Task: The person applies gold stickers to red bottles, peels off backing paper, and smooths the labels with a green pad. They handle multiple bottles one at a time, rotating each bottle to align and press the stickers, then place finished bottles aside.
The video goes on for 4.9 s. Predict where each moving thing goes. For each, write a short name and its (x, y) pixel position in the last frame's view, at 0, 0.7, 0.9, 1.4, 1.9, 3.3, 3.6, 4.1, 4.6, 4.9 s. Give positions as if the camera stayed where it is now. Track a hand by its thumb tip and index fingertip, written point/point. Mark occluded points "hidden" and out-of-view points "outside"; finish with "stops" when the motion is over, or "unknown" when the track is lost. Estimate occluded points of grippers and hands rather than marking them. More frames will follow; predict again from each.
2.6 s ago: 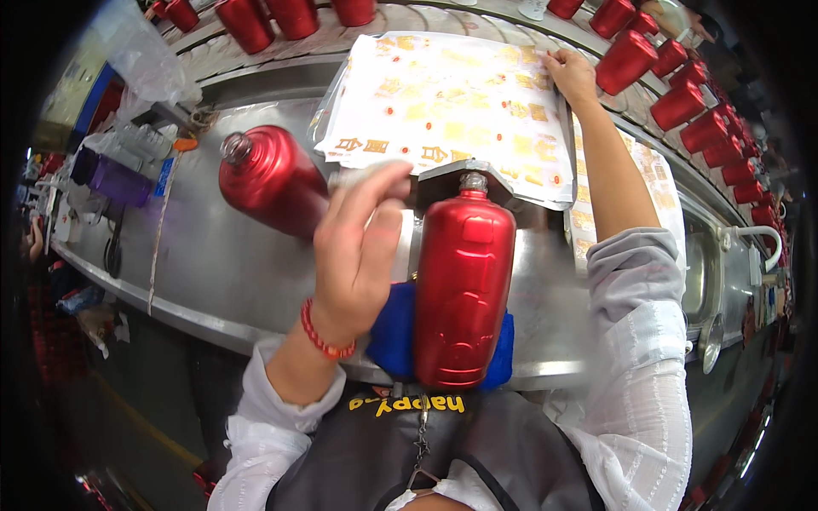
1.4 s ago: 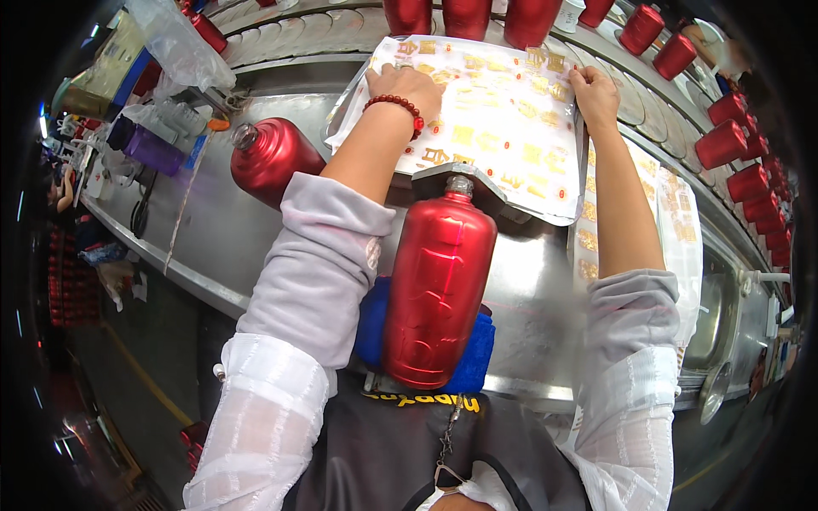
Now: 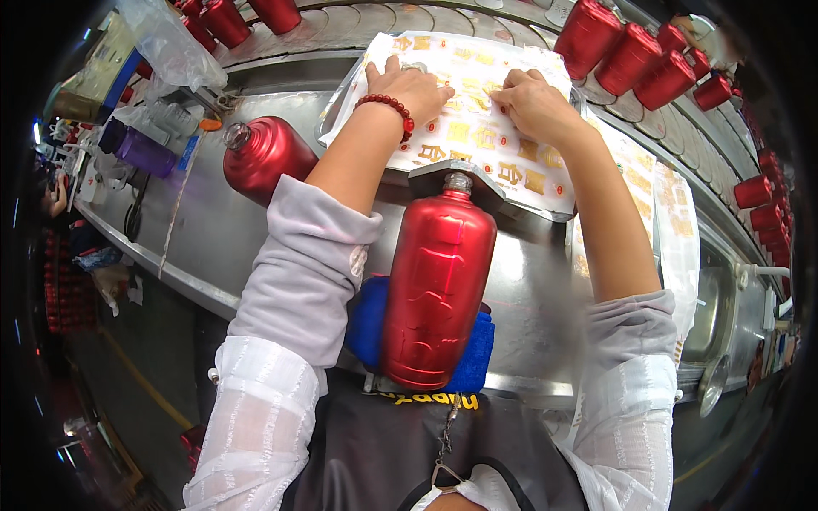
gold Chinese character sticker: (479, 93) (479, 101) (482, 102) (477, 79) (482, 61) (483, 326) (507, 321) (451, 279) (453, 268) (449, 268)
left hand: (448, 93)/(427, 96) (444, 82)/(448, 74) (446, 82)/(448, 77) (452, 67)/(452, 59) (468, 37)/(467, 37) (464, 345)/(469, 328) (415, 357)/(406, 289) (415, 372)/(395, 247) (433, 301)/(413, 206) (433, 295)/(415, 203)
right hand: (512, 107)/(496, 97) (498, 103)/(477, 89) (496, 100)/(479, 82) (486, 89)/(483, 74) (494, 86)/(492, 84) (507, 332)/(518, 321) (511, 339)/(539, 333) (461, 251)/(479, 247) (459, 231)/(480, 226) (457, 230)/(479, 225)

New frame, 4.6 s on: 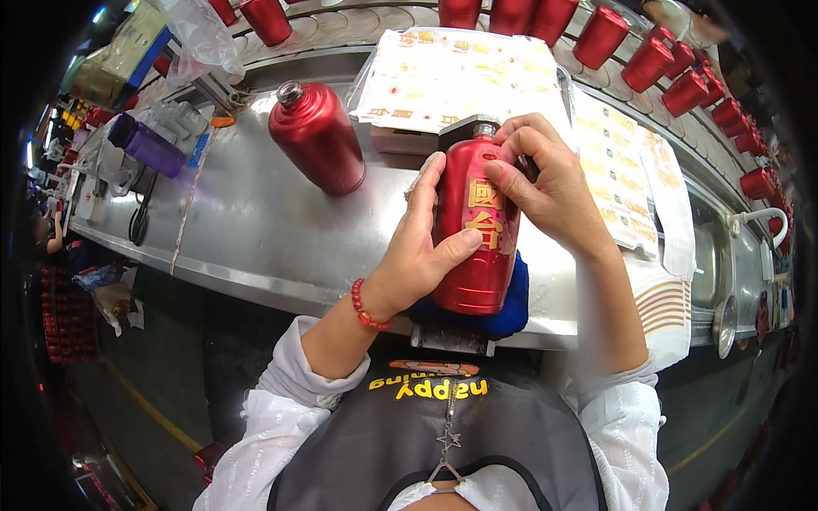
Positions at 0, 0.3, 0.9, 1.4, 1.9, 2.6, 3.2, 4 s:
left hand: (475, 232)/(440, 164) (475, 225)/(442, 160) (472, 219)/(443, 154) (473, 224)/(441, 158) (456, 210)/(442, 154) (480, 187)/(453, 147) (475, 150)/(469, 144) (489, 188)/(456, 144)
right hand: (490, 168)/(506, 164) (489, 167)/(505, 164) (490, 164)/(503, 158) (507, 218)/(519, 165) (504, 239)/(521, 166) (493, 235)/(523, 167) (492, 238)/(523, 167) (495, 232)/(523, 167)

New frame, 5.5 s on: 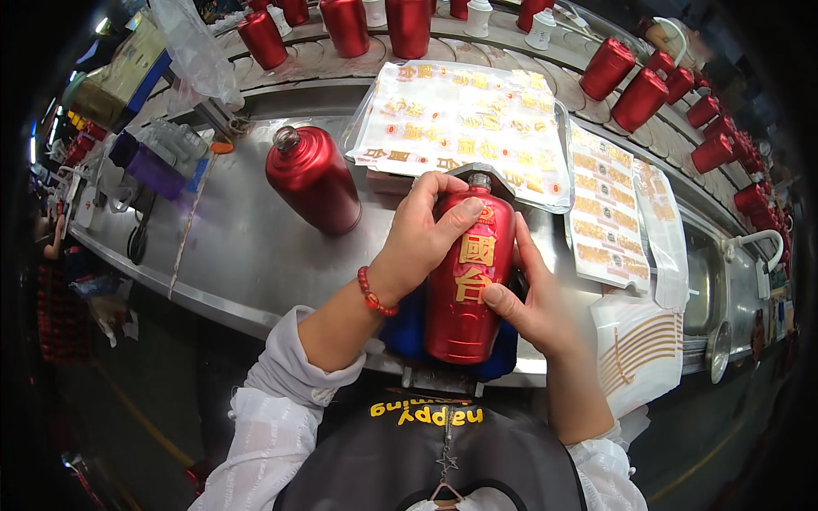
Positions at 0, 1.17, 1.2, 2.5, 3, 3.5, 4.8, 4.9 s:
gold Chinese character sticker: (476, 259) (476, 261) (475, 261) (477, 252) (476, 240) (477, 250) (464, 255) (461, 254)
dark green pad: hidden hidden hidden (505, 275) (484, 278) (479, 354) hidden hidden
left hand: (472, 205)/(466, 190) (480, 200)/(475, 172) (482, 201)/(476, 172) (450, 329)/(462, 253) (459, 353)/(429, 265) (455, 347)/(422, 265) (467, 375)/(489, 340) (468, 374)/(489, 337)
right hand: (480, 293)/(517, 216) (486, 293)/(518, 215) (485, 293)/(518, 215) (499, 263)/(510, 253) (474, 274)/(480, 257) (490, 344)/(489, 331) (626, 154)/(632, 154) (631, 146)/(634, 146)

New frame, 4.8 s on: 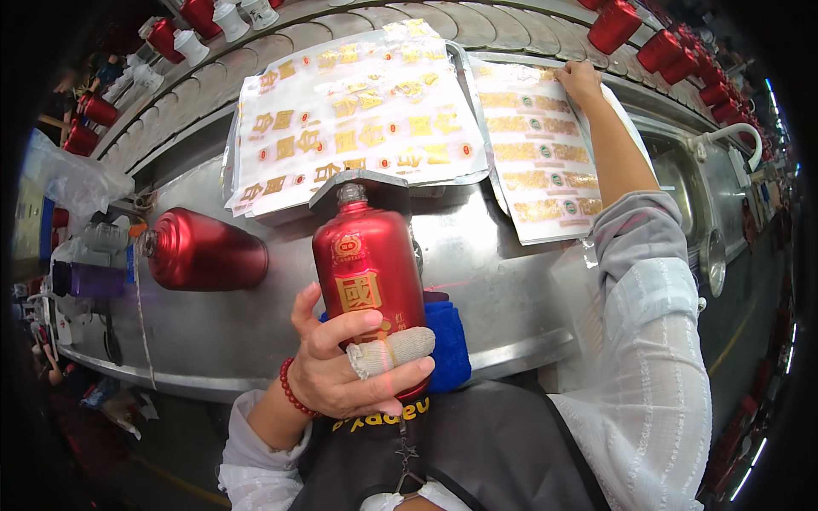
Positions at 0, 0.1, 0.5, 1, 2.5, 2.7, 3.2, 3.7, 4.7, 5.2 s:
red bottle: (372, 294) (367, 297) (368, 315) (368, 315) (368, 315) (368, 315) (368, 315) (370, 311) stops
gold Chinese character sticker: (358, 289) (354, 291) (353, 314) (353, 314) (353, 314) (353, 314) (353, 314) (372, 312) (381, 305) (341, 307)
gold band sticker with green emblem: (527, 75) (518, 70) (498, 38) (415, 386) (399, 340) (401, 339) (391, 343) (409, 336) (410, 338) (386, 337)
left hand: (407, 413)/(423, 365) (407, 412)/(422, 362) (332, 320)/(324, 257) (349, 388)/(353, 375) (359, 349)/(346, 354) (360, 349)/(345, 354) (370, 367)/(325, 295) (397, 372)/(363, 337) (414, 359)/(367, 317) (410, 362)/(334, 316)
right hand: (550, 71)/(556, 69) (552, 62)/(556, 60) (507, 5)/(524, 7) (485, 382)/(521, 361) (472, 326)/(491, 329) (471, 322)/(490, 326) (449, 364)/(418, 360) (446, 356)/(420, 338) (453, 352)/(422, 334) (461, 341)/(450, 311)

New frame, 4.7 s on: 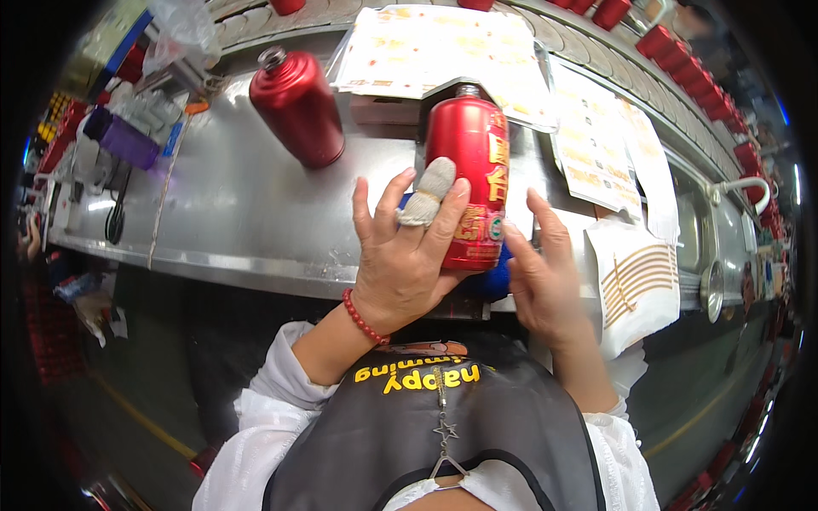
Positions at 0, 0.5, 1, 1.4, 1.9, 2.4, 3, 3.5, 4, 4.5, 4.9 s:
red bottle: (465, 179) (469, 179) (474, 183) (482, 180) (467, 174) (435, 154) (445, 159) (436, 158) (429, 162) (469, 183) (466, 183)
gold Chinese character sticker: (497, 157) (461, 154) (449, 154) hidden hidden hidden (453, 145) (460, 140) (456, 142) (510, 161) (509, 155)
gold band sticker with green emblem: (483, 229) (459, 224) (457, 222) (466, 223) (421, 214) hidden hidden (398, 186) (401, 202) (462, 224) (464, 224)
dark green pad: hidden hidden (532, 230) (524, 244) (476, 201) hidden hidden (493, 222) (478, 202) (518, 244) (516, 242)
left hand: (470, 264)/(461, 186) (464, 268)/(427, 181) (464, 271)/(414, 181) (454, 269)/(453, 206) (433, 251)/(414, 177) (405, 229)/(380, 163) (408, 220)/(386, 150) (411, 218)/(387, 146) (417, 237)/(385, 153) (436, 229)/(414, 165) (428, 203)/(420, 167)
right hand: (508, 264)/(499, 222) (512, 262)/(517, 221) (530, 205)/(531, 201) (528, 220)/(525, 218) (483, 207)/(489, 190) (443, 229)/(464, 222) (428, 260)/(449, 253) (473, 230)/(491, 217) (491, 209)/(493, 192) (531, 220)/(525, 200) (531, 223)/(526, 195)

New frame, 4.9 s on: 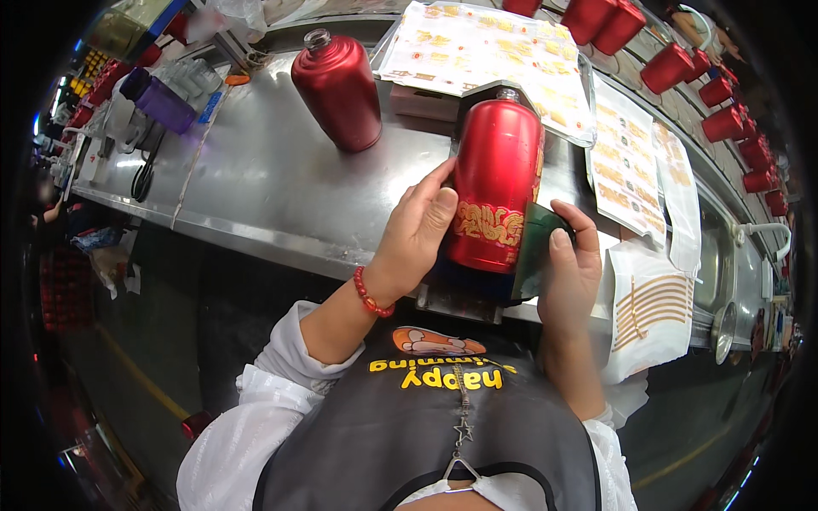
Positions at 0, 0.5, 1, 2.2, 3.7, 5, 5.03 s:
red bottle: (495, 183) (493, 182) (497, 166) (492, 181) stops
gold Chinese character sticker: (539, 160) (537, 162) hidden (488, 152) (512, 157) stops
dark green pad: (537, 249) (529, 246) (467, 209) (543, 235) (519, 219) hidden hidden
left hand: (455, 197)/(452, 162) (477, 271)/(449, 172) (479, 262)/(453, 168) (477, 263)/(451, 178) (482, 266)/(448, 159) (474, 271)/(463, 204) (474, 272)/(463, 204)
right hand: (554, 233)/(553, 203) (541, 234)/(545, 201) (481, 214)/(472, 183) (548, 223)/(551, 205) (521, 253)/(516, 230) (511, 247)/(491, 230) (512, 247)/(493, 231)

